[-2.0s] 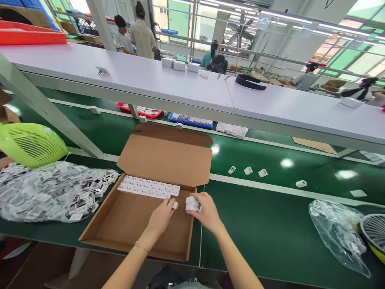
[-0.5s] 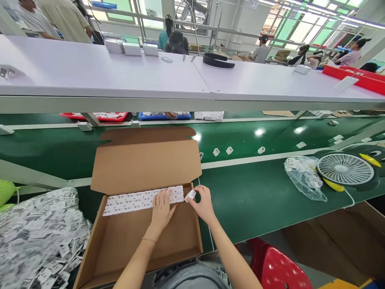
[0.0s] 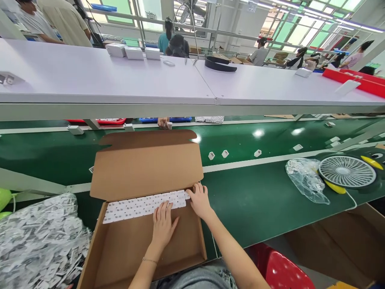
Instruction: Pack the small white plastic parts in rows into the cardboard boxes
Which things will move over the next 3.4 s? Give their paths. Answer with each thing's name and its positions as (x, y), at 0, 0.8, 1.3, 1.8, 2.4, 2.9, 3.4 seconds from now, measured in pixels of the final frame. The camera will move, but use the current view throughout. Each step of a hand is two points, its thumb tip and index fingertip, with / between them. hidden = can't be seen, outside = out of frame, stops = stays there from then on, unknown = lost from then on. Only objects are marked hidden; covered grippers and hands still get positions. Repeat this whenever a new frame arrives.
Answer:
white plastic shell: (225, 153) (217, 149) (214, 163) (210, 177) (213, 197) (205, 194) hidden
white plastic shell: (211, 155) (211, 155) (201, 154) (208, 179) stops
left hand: (176, 216)/(173, 204) (184, 192)/(193, 188) unknown
right hand: (194, 199)/(189, 192) (215, 152)/(214, 148) (198, 161)/(196, 155) (234, 156)/(227, 150) (213, 199)/(209, 194) (204, 195)/(202, 189) (209, 220)/(206, 212)

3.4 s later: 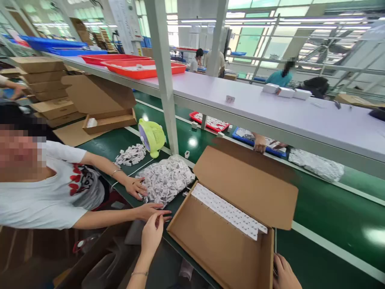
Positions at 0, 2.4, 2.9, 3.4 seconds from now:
small clear bag of white parts: hidden outside outside (288, 243)
left hand: (164, 217)/(165, 215) outside unknown
right hand: (272, 268)/(268, 255) outside unknown

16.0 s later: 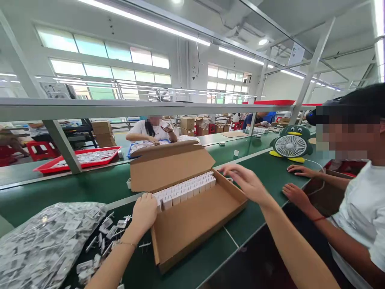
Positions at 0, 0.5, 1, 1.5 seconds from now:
open cardboard box: (183, 197) (192, 196) (199, 195) (199, 195)
large clear bag of white parts: (45, 245) (45, 245) (45, 245) outside
pile of white pronged parts: (108, 241) (108, 241) (108, 241) outside
left hand: (154, 203)/(155, 203) (146, 201)/(146, 201) outside outside

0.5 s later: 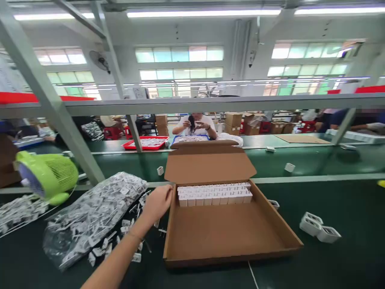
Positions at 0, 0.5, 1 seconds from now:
open cardboard box: (217, 201) (225, 203) (225, 203)
large clear bag of white parts: (96, 215) (96, 215) (35, 238)
pile of white pronged parts: (123, 237) (123, 237) (77, 249)
left hand: (170, 191)/(171, 190) (125, 282)/(117, 242) (75, 247)/(70, 234)

